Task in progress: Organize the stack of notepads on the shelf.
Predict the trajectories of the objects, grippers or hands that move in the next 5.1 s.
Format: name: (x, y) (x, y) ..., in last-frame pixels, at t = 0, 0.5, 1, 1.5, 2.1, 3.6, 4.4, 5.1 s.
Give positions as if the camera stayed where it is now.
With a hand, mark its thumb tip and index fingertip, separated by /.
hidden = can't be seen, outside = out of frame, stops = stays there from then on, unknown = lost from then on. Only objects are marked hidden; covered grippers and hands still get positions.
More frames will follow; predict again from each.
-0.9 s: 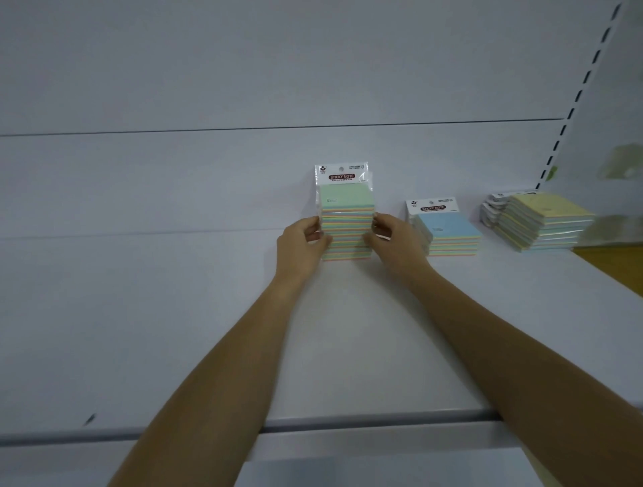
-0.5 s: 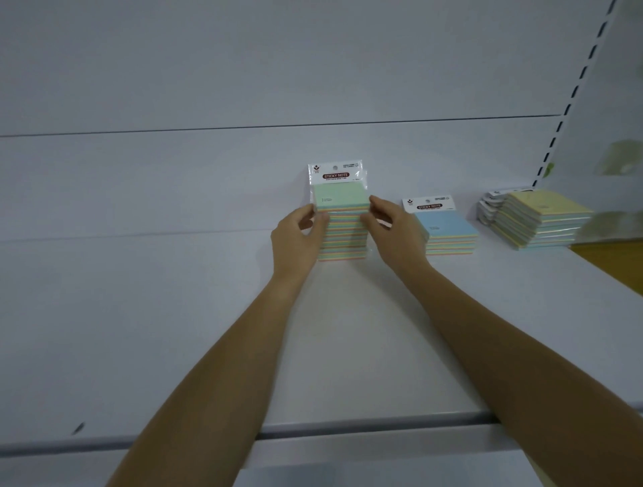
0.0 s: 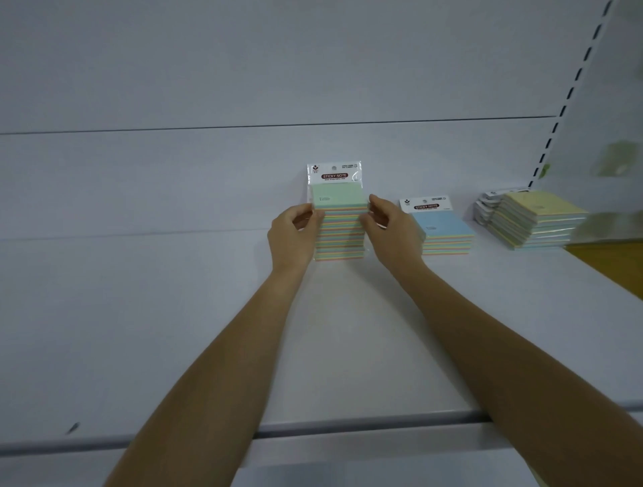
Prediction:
blue-topped stack of sticky notes: (441, 229) (441, 229) (441, 229) (413, 228) (415, 228) (448, 228) stops
left hand: (320, 211)/(313, 206) (316, 222)/(313, 209) (334, 204)/(337, 180) (435, 244)/(419, 225) (431, 250)/(419, 232) (525, 238)/(502, 224) (514, 236)/(497, 230) (518, 252)/(514, 232)
right hand: (372, 215)/(372, 196) (364, 235)/(358, 213) (406, 195)/(404, 171) (467, 247)/(462, 220) (468, 244)/(456, 229) (573, 244)/(556, 230) (577, 234)/(559, 223) (575, 242)/(559, 227)

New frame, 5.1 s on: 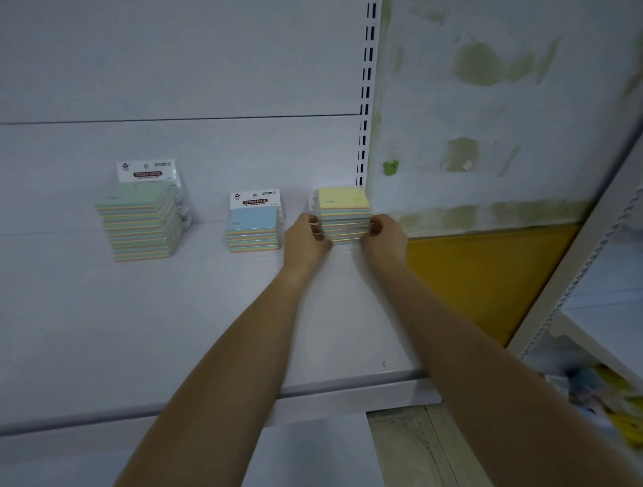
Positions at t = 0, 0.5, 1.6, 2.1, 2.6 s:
left hand: (325, 245)/(322, 226) (323, 230)/(315, 220) (322, 209)/(312, 196) (320, 214)/(319, 201) (327, 231)/(310, 210)
right hand: (375, 234)/(369, 220) (370, 227)/(363, 222) (370, 210)/(374, 195) (365, 213)/(371, 200) (357, 225)/(375, 205)

